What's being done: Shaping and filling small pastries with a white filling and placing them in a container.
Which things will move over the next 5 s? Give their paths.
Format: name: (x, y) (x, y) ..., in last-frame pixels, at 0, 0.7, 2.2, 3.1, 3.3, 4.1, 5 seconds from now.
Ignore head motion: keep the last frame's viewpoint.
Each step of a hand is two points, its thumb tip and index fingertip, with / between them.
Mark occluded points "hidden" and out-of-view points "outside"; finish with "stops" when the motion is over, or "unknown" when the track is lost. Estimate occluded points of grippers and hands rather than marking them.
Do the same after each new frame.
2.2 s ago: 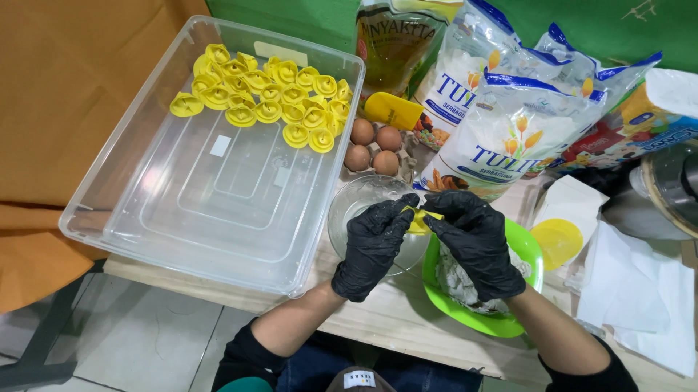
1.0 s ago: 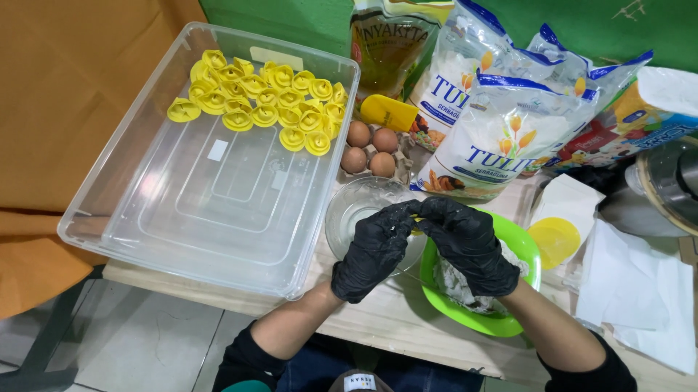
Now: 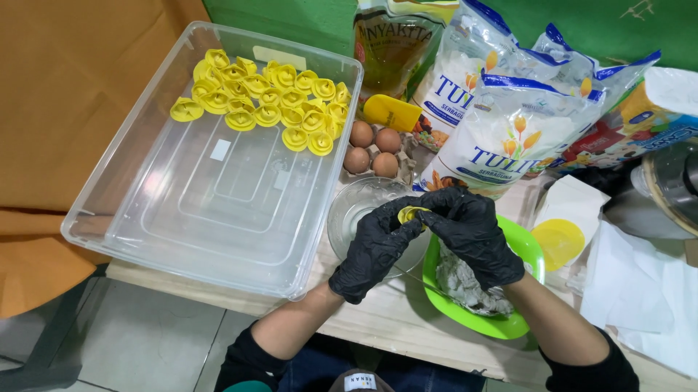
folded yellow dumpling: (411, 216) (415, 219) (266, 128) stops
left hand: (432, 211)/(426, 188) (415, 212)/(418, 193) (268, 129)/(259, 120) (227, 126)/(209, 115) (240, 131)/(232, 111) (187, 112)/(173, 99) (204, 100)/(191, 93)
right hand: (418, 211)/(420, 202) (424, 208)/(425, 204) (271, 113)/(272, 97) (290, 140)/(291, 121) (286, 145)/(287, 117) (261, 127)/(269, 96) (350, 115)/(351, 81)

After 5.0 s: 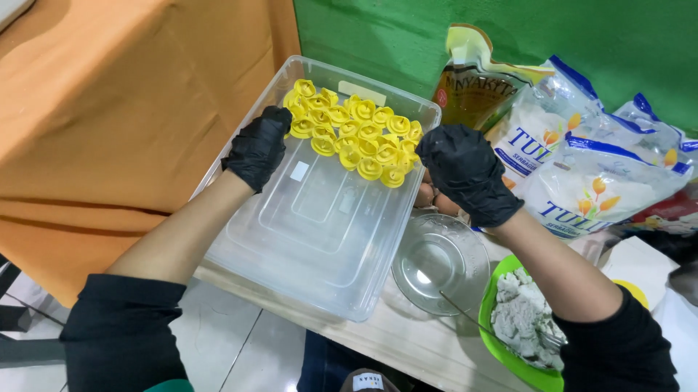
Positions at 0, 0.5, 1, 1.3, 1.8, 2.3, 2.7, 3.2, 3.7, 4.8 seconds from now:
round yellow pastry wrapper: (633, 292) (633, 292) (633, 292) (633, 292) (633, 292) (633, 292) (623, 307) (610, 301) (645, 309) (542, 292)
left hand: (291, 126)/(281, 119) (362, 162)/(354, 150) (353, 162)/(356, 142) (348, 158)/(350, 136) (384, 190)/(386, 166) (529, 347)/(540, 318) (536, 361)/(534, 348) (525, 365)/(537, 361) (524, 364)/(545, 354) (526, 291)/(522, 278)
right hand: (426, 156)/(432, 125) (467, 211)/(479, 212) (524, 243)/(529, 239) (529, 265)/(533, 264) (549, 280)/(553, 278) (620, 325)/(613, 309) (641, 308)/(653, 295) (620, 310)/(628, 288) (678, 312)/(685, 298) (593, 300)/(598, 294)

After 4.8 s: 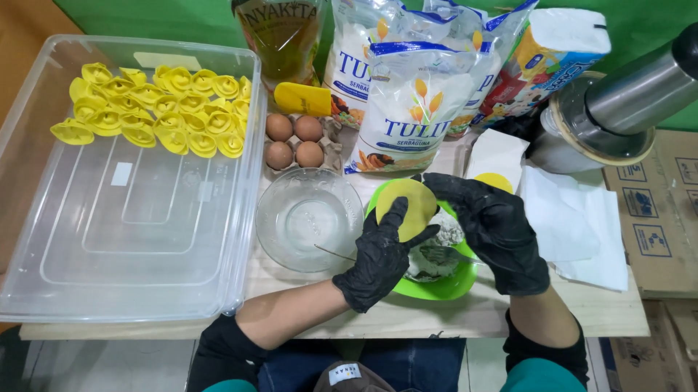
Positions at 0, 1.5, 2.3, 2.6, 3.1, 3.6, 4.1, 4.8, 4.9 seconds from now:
round yellow pastry wrapper: (406, 209) (409, 217) (403, 215) (404, 215) (401, 213) (381, 207) (379, 215) stops
metal fork: (465, 257) (487, 197) (496, 199) (488, 199) (476, 196) (436, 181) (429, 191) (437, 195) (433, 196)
left hand: (397, 213)/(396, 202) (414, 209)/(406, 200) (402, 205)/(399, 200) (405, 203)/(399, 201) (395, 201)/(397, 200) (375, 193)/(383, 193) (378, 195)/(383, 196) (394, 213)/(390, 193) (389, 214)/(380, 191)
right hand: (436, 200)/(438, 193) (442, 225)/(446, 218) (450, 211)/(455, 207) (446, 219)/(452, 215) (455, 199)/(453, 198) (420, 184)/(424, 187) (389, 209)/(400, 208) (388, 214)/(404, 210) (394, 207)/(408, 212)

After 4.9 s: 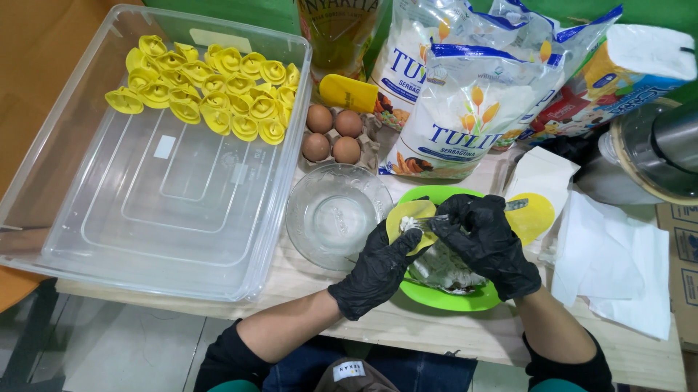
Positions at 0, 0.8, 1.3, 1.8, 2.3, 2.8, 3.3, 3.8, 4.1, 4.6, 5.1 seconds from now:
round yellow pastry wrapper: (411, 225) (407, 226) (405, 228) (405, 228) (396, 215) (398, 215) (421, 239) (422, 239) (423, 239) (420, 231) (417, 236)
metal fork: (473, 215) (478, 214) (469, 217) (476, 215) (539, 236) (542, 246) (531, 216) (516, 218) (512, 218) (490, 209) (490, 208)
left hand: (424, 226)/(417, 201) (416, 214)/(413, 204) (428, 231)/(415, 205) (419, 215)/(418, 205) (401, 235)/(378, 209) (382, 204)/(392, 193) (429, 234)/(423, 222) (435, 236)/(421, 219) (431, 234)/(420, 219) (416, 223)/(413, 212) (430, 227)/(428, 210)
right hand: (430, 220)/(444, 227) (442, 213)/(442, 209) (430, 221)/(430, 217) (433, 220)/(436, 217) (502, 236)/(478, 229) (500, 256)/(513, 223) (495, 220)/(500, 217) (461, 243)/(462, 226) (460, 237)/(462, 228) (443, 227)/(451, 223) (425, 226)/(454, 223)

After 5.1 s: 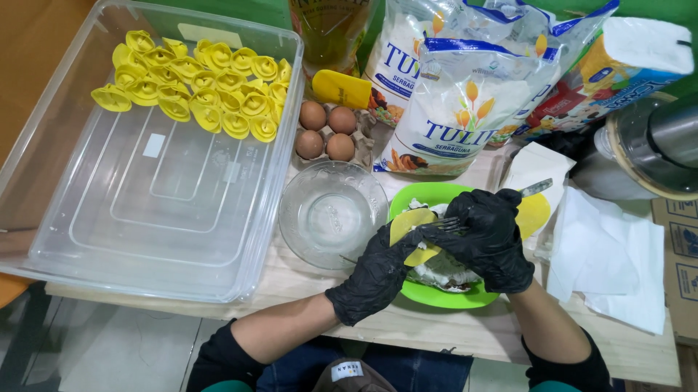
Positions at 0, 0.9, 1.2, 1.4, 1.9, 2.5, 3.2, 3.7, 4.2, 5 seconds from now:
round yellow pastry wrapper: (413, 235) (412, 239) (413, 239) (414, 236) (404, 226) (401, 223) (390, 213) (392, 211) (391, 211) (397, 222)
metal fork: (487, 207) (475, 218) (470, 222) (463, 221) (520, 223) (513, 230) (523, 229) stops
left hand: (427, 226)/(425, 208) (435, 242)/(427, 211) (436, 237)/(428, 211) (431, 231)/(423, 206) (400, 215)/(405, 203) (393, 229)/(381, 204) (388, 216)/(387, 189) (391, 193)/(396, 181) (400, 205)/(404, 184) (412, 223)/(408, 196)
right hand: (422, 225)/(451, 222) (424, 227)/(433, 226) (426, 225)/(434, 231) (433, 216)/(432, 226) (461, 238)/(462, 223) (465, 245)/(453, 242) (406, 235)/(392, 224) (407, 241)/(398, 230) (401, 226)/(408, 211) (403, 218)/(412, 197)

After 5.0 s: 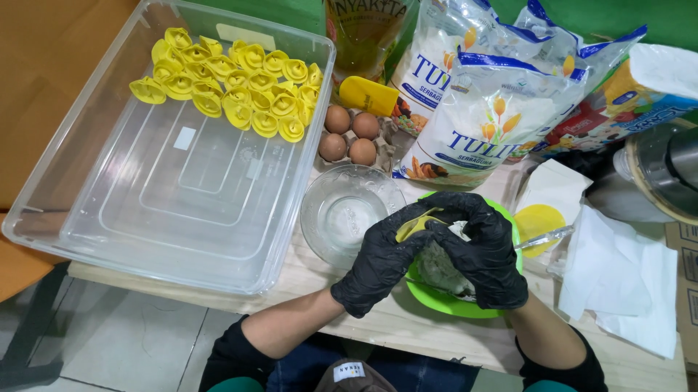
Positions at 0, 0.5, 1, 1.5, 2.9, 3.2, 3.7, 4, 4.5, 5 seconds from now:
round yellow pastry wrapper: (418, 225) (428, 219) (426, 221) (432, 227) (427, 222) (437, 219) (465, 173) (472, 172) (451, 182) (460, 178)
left hand: (434, 227)/(430, 201) (409, 220)/(402, 183) (433, 225)/(428, 205) (425, 236)/(419, 230) (430, 217)/(424, 203) (448, 219)/(443, 205) (471, 179)/(468, 171) (473, 179)/(472, 157) (462, 190)/(470, 179) (457, 194)/(467, 180)
right hand: (424, 222)/(434, 202) (421, 220)/(433, 190) (433, 224)/(438, 197) (433, 229)/(439, 188) (437, 217)/(451, 183) (444, 210)/(461, 172) (468, 181)/(482, 161) (479, 174)/(493, 158) (461, 190)/(474, 179) (466, 189)/(477, 176)

